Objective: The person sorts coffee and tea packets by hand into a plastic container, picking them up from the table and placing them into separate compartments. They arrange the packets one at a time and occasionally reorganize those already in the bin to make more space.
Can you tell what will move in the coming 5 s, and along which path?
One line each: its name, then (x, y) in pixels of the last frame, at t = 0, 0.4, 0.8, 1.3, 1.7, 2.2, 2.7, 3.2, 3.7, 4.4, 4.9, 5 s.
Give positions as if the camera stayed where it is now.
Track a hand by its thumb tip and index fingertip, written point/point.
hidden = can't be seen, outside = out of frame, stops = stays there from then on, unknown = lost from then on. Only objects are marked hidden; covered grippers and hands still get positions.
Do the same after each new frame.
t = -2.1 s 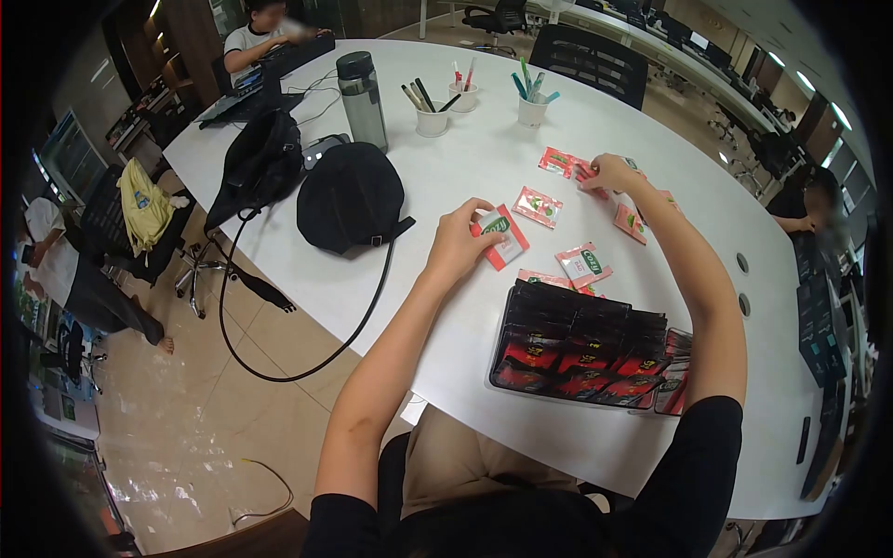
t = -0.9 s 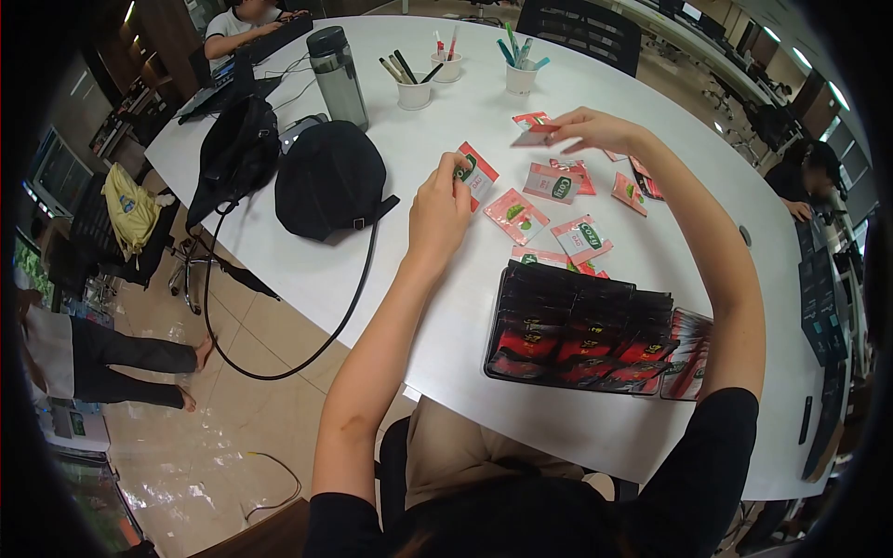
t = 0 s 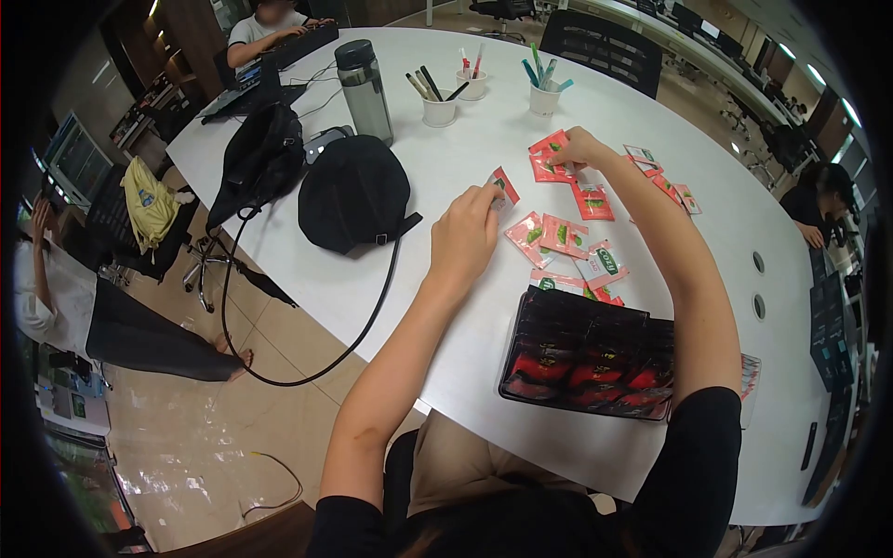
red Cozy tea packet: (502, 188) (464, 174) (553, 355) (673, 485) (699, 471) (732, 290) hidden hidden hidden hidden hidden hidden
red Cozy tea packet: (547, 153) (559, 166) (711, 549) (722, 514) (736, 505) (779, 356) hidden hidden hidden hidden hidden hidden
red Cozy tea packet: (554, 162) (551, 161) (614, 393) (690, 483) (704, 472) (757, 305) (695, 300) stops
pink Cozy tea packet: (529, 237) (529, 237) (529, 237) (529, 237) (529, 237) (529, 237) (548, 230) (538, 226) (524, 228) (418, 218) (651, 457) (653, 453)
pink Cozy tea packet: (564, 236) (564, 236) (564, 236) (564, 236) (564, 236) (564, 236) (567, 236) (552, 223) (540, 224) (441, 224) (657, 457) (660, 452)
pink Cozy tea packet: (600, 264) (600, 264) (600, 264) (600, 264) (600, 264) (600, 264) (600, 264) (599, 239) (723, 267) (761, 432) (691, 409) (693, 407)
left hand: (487, 208)/(495, 196) (465, 184)/(468, 172) (563, 395)/(558, 367) (654, 495)/(669, 490) (670, 490)/(691, 470) (601, 311)/(618, 287) (556, 272)/(566, 229) (544, 250)/(545, 210) (515, 252)/(533, 210) (450, 264)/(441, 238) (644, 474)/(650, 450) (648, 468)/(654, 442)
right hand: (548, 162)/(560, 150) (552, 148)/(549, 146) (628, 409)/(631, 375) (712, 483)/(716, 470) (707, 477)/(723, 452) (755, 309)/(760, 285) (648, 264)/(661, 257) (619, 245)/(627, 244) (741, 288)/(741, 286) (772, 443)/(775, 441) (705, 409)/(714, 395) (698, 409)/(717, 373)

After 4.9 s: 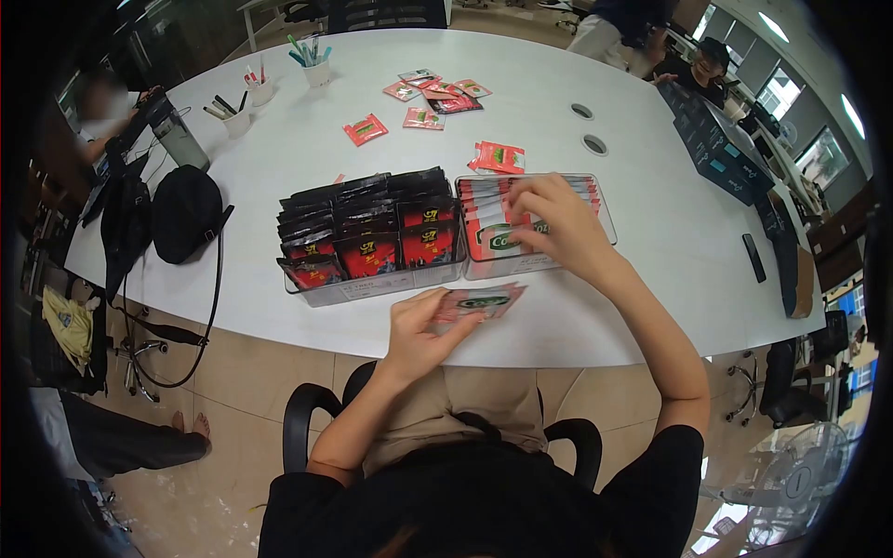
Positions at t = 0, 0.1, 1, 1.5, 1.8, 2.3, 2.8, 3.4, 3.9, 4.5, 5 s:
pink Cozy tea packet: (477, 303) (486, 301) (466, 302) (462, 294) (463, 301) (470, 302) (466, 289) (561, 213) (579, 227) stops
pink Cozy tea packet: (483, 300) (493, 297) (473, 295) (532, 176) (558, 139) (545, 230) (534, 233) stops
left hand: (474, 321)/(462, 293) (482, 316)/(472, 286) (475, 314)/(463, 278) (467, 303)/(471, 263) (469, 306)/(471, 280) (472, 306)/(467, 288) (470, 302)/(459, 264) (480, 307)/(484, 290) (479, 307)/(485, 298) (417, 333)/(434, 301) unknown
right hand: (522, 234)/(517, 214) (519, 239)/(497, 188) (474, 306)/(471, 279) (550, 172)/(544, 158) (578, 143)/(570, 128) (553, 228)/(556, 199) (540, 228)/(544, 186) (575, 223)/(577, 205) (579, 239)/(555, 162) (821, 404)/(848, 316) unknown

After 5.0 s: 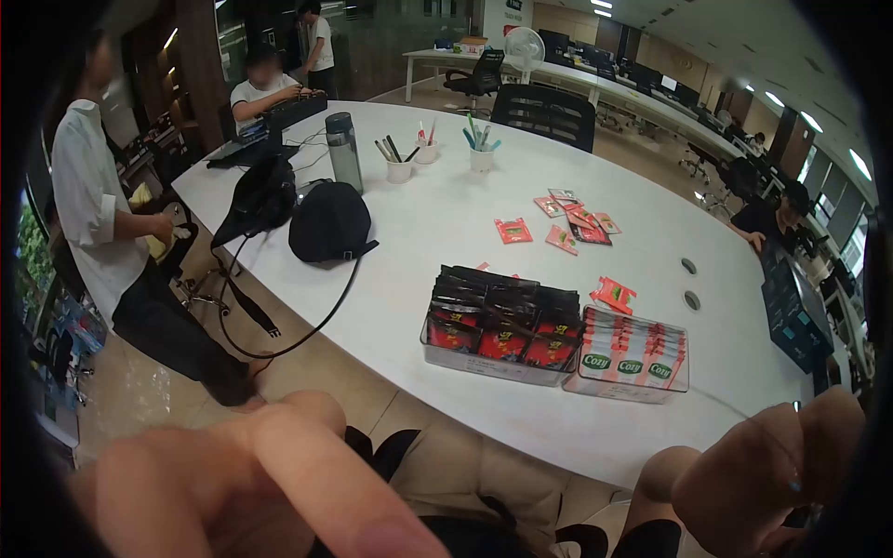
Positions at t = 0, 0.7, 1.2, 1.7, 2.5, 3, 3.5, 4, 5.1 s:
red Cozy tea packet: (513, 230) (513, 230) (513, 230) (513, 230) (513, 230) (513, 230) (513, 230) (513, 230) (613, 265)
pink Cozy tea packet: (562, 240) (562, 240) (562, 240) (562, 240) (571, 222) (576, 212) (572, 210) (535, 227) (546, 250)

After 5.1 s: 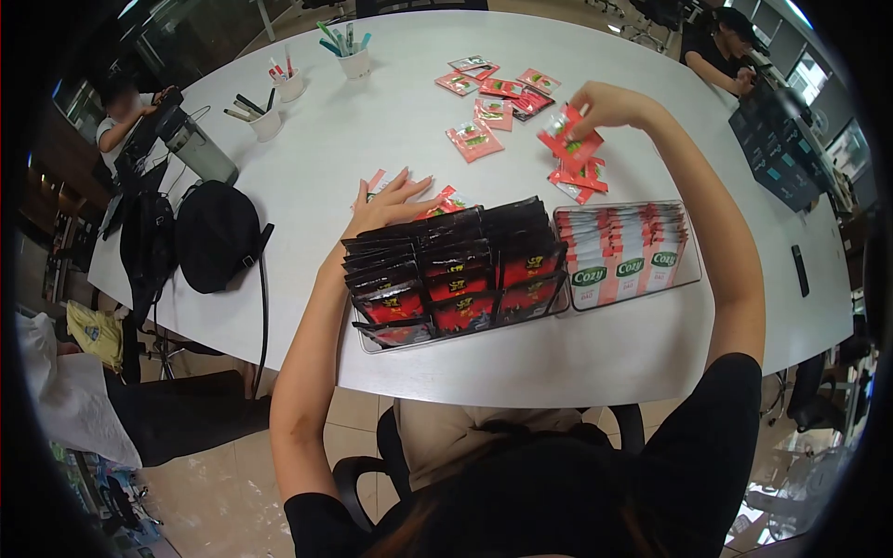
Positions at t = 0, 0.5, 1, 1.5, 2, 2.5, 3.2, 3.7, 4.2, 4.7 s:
red Cozy tea packet: (568, 137) (586, 162) (704, 234) (723, 311) (632, 364) (651, 335) (618, 284) (595, 283) stops
red Cozy tea packets: (444, 204) (441, 195) (422, 195) (261, 261) (581, 357) (541, 342) (545, 351) (540, 347) stops
left hand: (432, 239)/(441, 205) (412, 225)/(420, 204) (421, 231)/(439, 200) (275, 277)/(250, 255) (548, 370)/(546, 317) (528, 354)/(505, 312) stops
right hand: (574, 140)/(573, 130) (602, 174)/(602, 146) (713, 255)/(723, 250) (722, 318)/(730, 304) (615, 385)/(611, 374) (644, 347)/(648, 330) (612, 267)/(625, 225) (617, 267)/(617, 265) (591, 335)/(601, 321) (645, 282)/(646, 265)

